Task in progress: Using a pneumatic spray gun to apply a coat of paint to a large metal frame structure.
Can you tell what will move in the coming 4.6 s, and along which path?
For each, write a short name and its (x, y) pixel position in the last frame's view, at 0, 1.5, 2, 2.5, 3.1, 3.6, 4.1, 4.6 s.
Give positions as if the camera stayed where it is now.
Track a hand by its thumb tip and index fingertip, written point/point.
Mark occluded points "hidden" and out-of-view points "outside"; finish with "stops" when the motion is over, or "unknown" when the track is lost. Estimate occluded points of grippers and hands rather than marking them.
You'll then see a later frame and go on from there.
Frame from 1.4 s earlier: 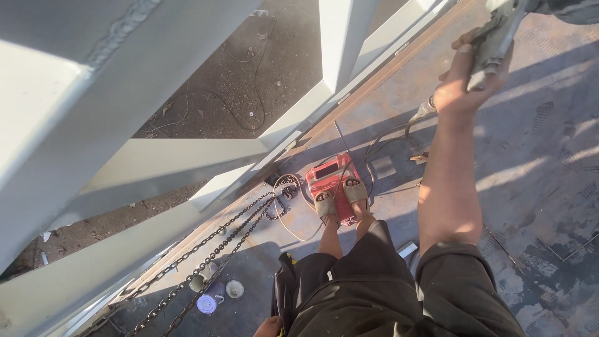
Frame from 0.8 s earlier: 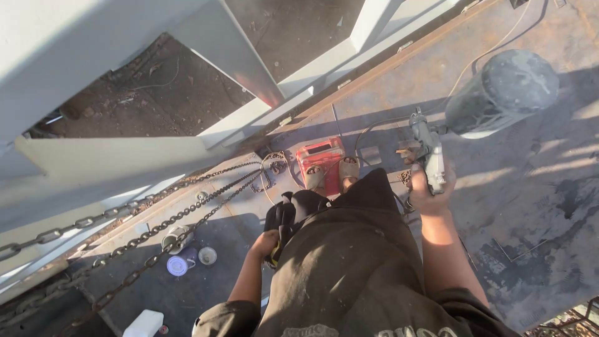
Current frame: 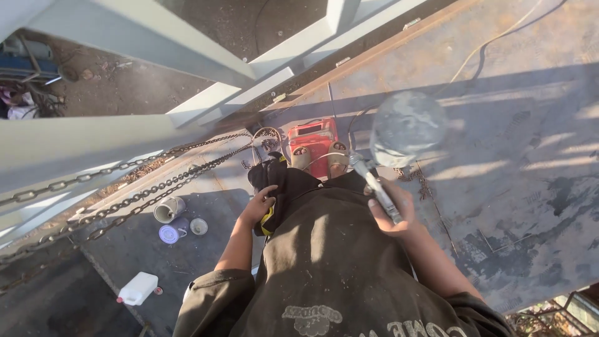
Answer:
gray pneumatic spray gun with paint cup: (373, 178) (412, 118) (387, 113) (344, 98) (339, 93) (336, 90) (337, 92) (347, 136)
black and yellow work gloves: (268, 192) (337, 193) (345, 193) (305, 216) (314, 213) (314, 206) (312, 211) (317, 199)
left hand: (272, 199)/(275, 187) (327, 207)/(336, 204) (329, 202)/(336, 203) (297, 220)/(302, 226) (302, 219)/(307, 226) (304, 216)/(310, 221) (302, 219)/(307, 222) (311, 192)/(316, 195)
right hand: (370, 199)/(372, 182) (420, 128)/(414, 127) (391, 124)/(391, 126) (346, 113)/(344, 109) (340, 106)/(338, 101) (336, 104)/(335, 101) (336, 104)/(335, 102) (345, 144)/(344, 151)

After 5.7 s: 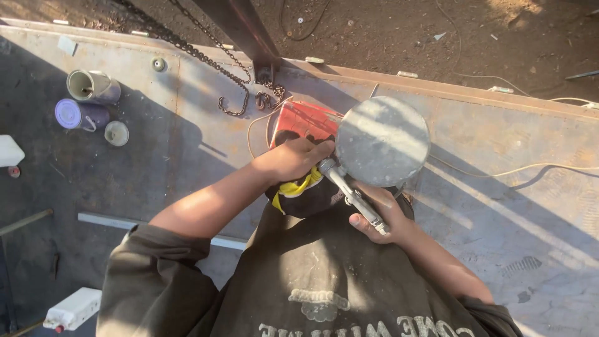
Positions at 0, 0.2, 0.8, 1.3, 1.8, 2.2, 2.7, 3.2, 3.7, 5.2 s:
gray pneumatic spray gun with paint cup: (346, 187) (356, 179) (366, 170) (365, 155) (401, 77) (469, 66) (416, 72) (493, 70) (413, 79) (488, 77)
black and yellow work gloves: (301, 185) (308, 185) (339, 178) (335, 166) (295, 157) (271, 181) (266, 185) (269, 188) (272, 189) (292, 192)
left hand: (326, 146)/(306, 172) (347, 149)/(334, 170) (367, 135)/(360, 144) (350, 120)/(352, 131) (289, 142)/(288, 156) (271, 164)/(271, 179) (264, 170)/(262, 188) (267, 177)/(267, 192) (267, 179)/(267, 194) (292, 186)/(287, 199)
right hand: (354, 214)/(345, 195) (357, 213)/(352, 175) (352, 218)/(365, 161) (355, 184)/(366, 150) (389, 101)/(390, 93) (451, 81)/(452, 76) (404, 94)/(406, 84) (473, 87)/(471, 82) (402, 98)/(409, 87) (473, 95)/(467, 95)

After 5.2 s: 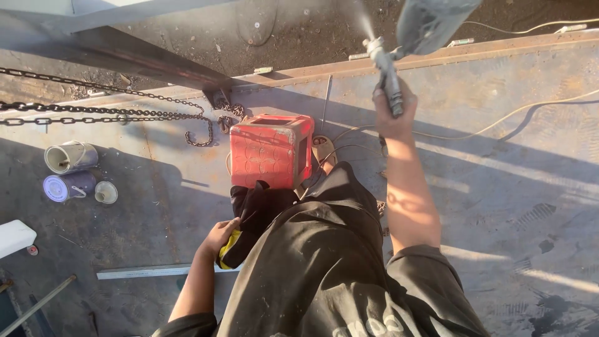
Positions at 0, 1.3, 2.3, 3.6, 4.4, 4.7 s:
gray pneumatic spray gun with paint cup: (386, 66) (569, 36) (522, 44) outside (589, 32) outside
black and yellow work gloves: (247, 223) (311, 228) (302, 226) (332, 191) (312, 194) (321, 195)
left hand: (243, 219)/(246, 230) (297, 234)/(303, 243) (297, 211)/(300, 222) (335, 183)/(330, 191) (322, 179)/(314, 190) (335, 178)/(321, 189)
right hand: (377, 88)/(373, 88) (547, 59)/(534, 69) (503, 75)/(496, 74) outside (575, 71)/(566, 50) outside

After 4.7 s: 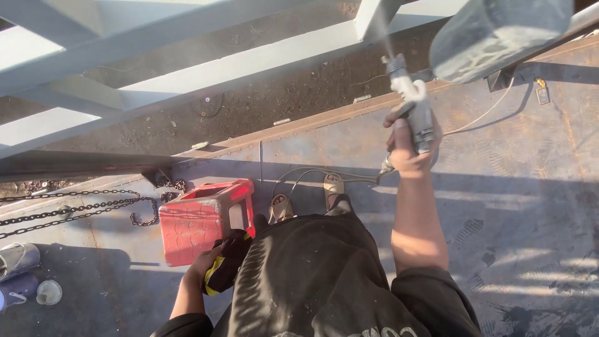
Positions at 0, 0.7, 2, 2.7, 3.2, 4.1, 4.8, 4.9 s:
gray pneumatic spray gun with paint cup: (414, 95) (572, 52) (422, 105) (473, 89) (464, 94) (524, 79) (460, 103) (475, 97)
black and yellow work gloves: (227, 262) (268, 236) (242, 243) (260, 237) (267, 233) (279, 236) (282, 233) (282, 231)
left hand: (235, 245)/(232, 256) (266, 225)/(269, 233) (245, 232)/(238, 243) (265, 229)/(257, 235) (271, 226)/(261, 232) (285, 230)/(276, 240) (285, 226)/(282, 237) (284, 223)/(279, 232)
right hand: (399, 116)/(393, 123) (540, 74)/(552, 56) (412, 124)/(408, 127) (461, 109)/(457, 113) (454, 114)/(450, 117) (505, 91)/(497, 94) (463, 122)/(452, 124) (472, 118)/(466, 120)

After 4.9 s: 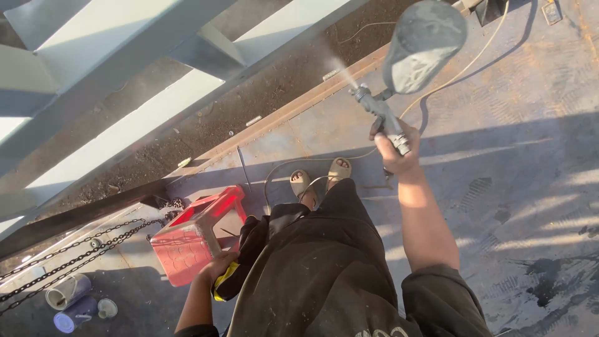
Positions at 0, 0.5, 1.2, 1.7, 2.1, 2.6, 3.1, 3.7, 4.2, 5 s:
gray pneumatic spray gun with paint cup: (379, 108) (541, 24) (503, 33) outside (482, 51) (508, 33) outside outside outside outside
black and yellow work gloves: (241, 259) (271, 244) (293, 231) (292, 232) (294, 225) (279, 215) (319, 208) (375, 191) (377, 192) (363, 181)
left hand: (240, 252)/(241, 258) (272, 236)/(273, 248) (295, 225)/(293, 237) (293, 227)/(295, 242) (292, 220)/(291, 235) (280, 208)/(278, 217) (319, 198)/(318, 211) (375, 182)/(375, 196) (379, 181)/(381, 197) (364, 170)/(362, 186)
right hand: (379, 134)/(374, 135) (513, 51)/(511, 42) (505, 58)/(487, 63) outside (484, 77)/(464, 77) (497, 60)/(490, 60) outside outside outside outside

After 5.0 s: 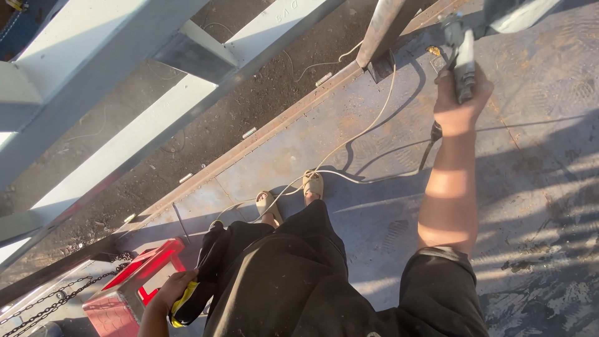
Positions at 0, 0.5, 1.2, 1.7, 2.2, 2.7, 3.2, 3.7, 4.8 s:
gray pneumatic spray gun with paint cup: (462, 51) (408, 78) (423, 65) (425, 76) (331, 193) (242, 256) (172, 304) outside (296, 158)
black and yellow work gloves: (199, 279) (197, 284) (196, 285) (200, 280) (216, 265) (183, 243) (123, 336) (137, 325) (239, 281)
left hand: (197, 270)/(202, 281) (193, 274)/(200, 287) (194, 278)/(197, 293) (197, 271)/(200, 286) (221, 249)/(224, 250) (189, 263)/(202, 248) (117, 329)/(148, 279) (150, 333)/(164, 326) (236, 271)/(227, 257)
right hand: (449, 70)/(443, 73) (398, 102)/(392, 99) (411, 86)/(406, 72) (412, 102)/(406, 101) (328, 216)/(330, 209) (246, 283)/(250, 280) (181, 332)/(180, 316) outside (290, 183)/(299, 175)

